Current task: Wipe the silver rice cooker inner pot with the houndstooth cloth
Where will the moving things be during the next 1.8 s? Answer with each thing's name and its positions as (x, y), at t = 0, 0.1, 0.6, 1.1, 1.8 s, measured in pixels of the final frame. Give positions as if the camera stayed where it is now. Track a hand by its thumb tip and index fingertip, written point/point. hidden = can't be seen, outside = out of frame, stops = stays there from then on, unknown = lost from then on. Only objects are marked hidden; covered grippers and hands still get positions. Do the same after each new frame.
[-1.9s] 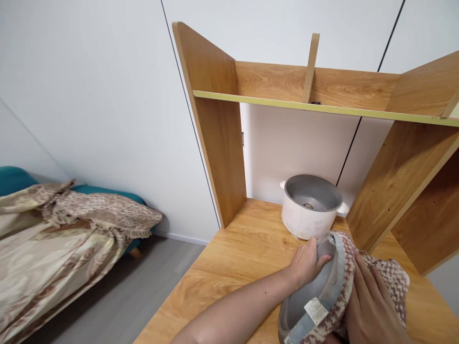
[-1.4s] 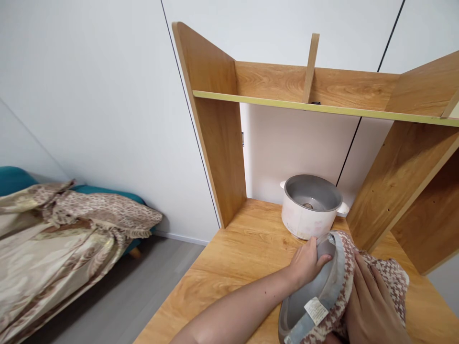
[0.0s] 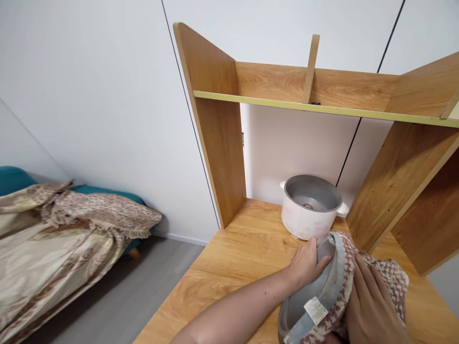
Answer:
right hand: (318, 307)/(339, 260) (319, 307)/(338, 260) (321, 306)/(341, 257) (336, 294)/(334, 238) (337, 291)/(328, 239)

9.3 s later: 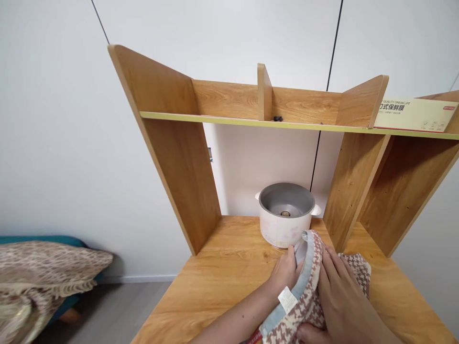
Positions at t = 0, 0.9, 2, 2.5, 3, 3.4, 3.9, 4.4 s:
silver rice cooker inner pot: hidden (304, 296) (299, 301) (298, 298) (298, 309) stops
brown and white houndstooth cloth: (310, 296) hidden (320, 299) (320, 301) (321, 297) (323, 292) stops

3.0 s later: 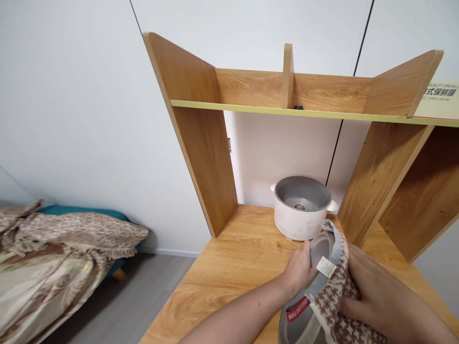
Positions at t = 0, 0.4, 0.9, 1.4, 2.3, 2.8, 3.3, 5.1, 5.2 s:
brown and white houndstooth cloth: (337, 291) (339, 287) (338, 287) (341, 286) stops
right hand: (341, 299)/(321, 251) (338, 290)/(326, 261) (335, 292)/(324, 259) (337, 289)/(323, 251) stops

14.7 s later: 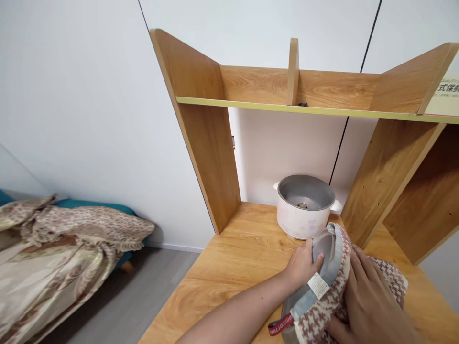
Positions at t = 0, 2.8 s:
brown and white houndstooth cloth: (337, 294) (345, 286)
right hand: (330, 300)/(331, 247) (344, 288)/(331, 262)

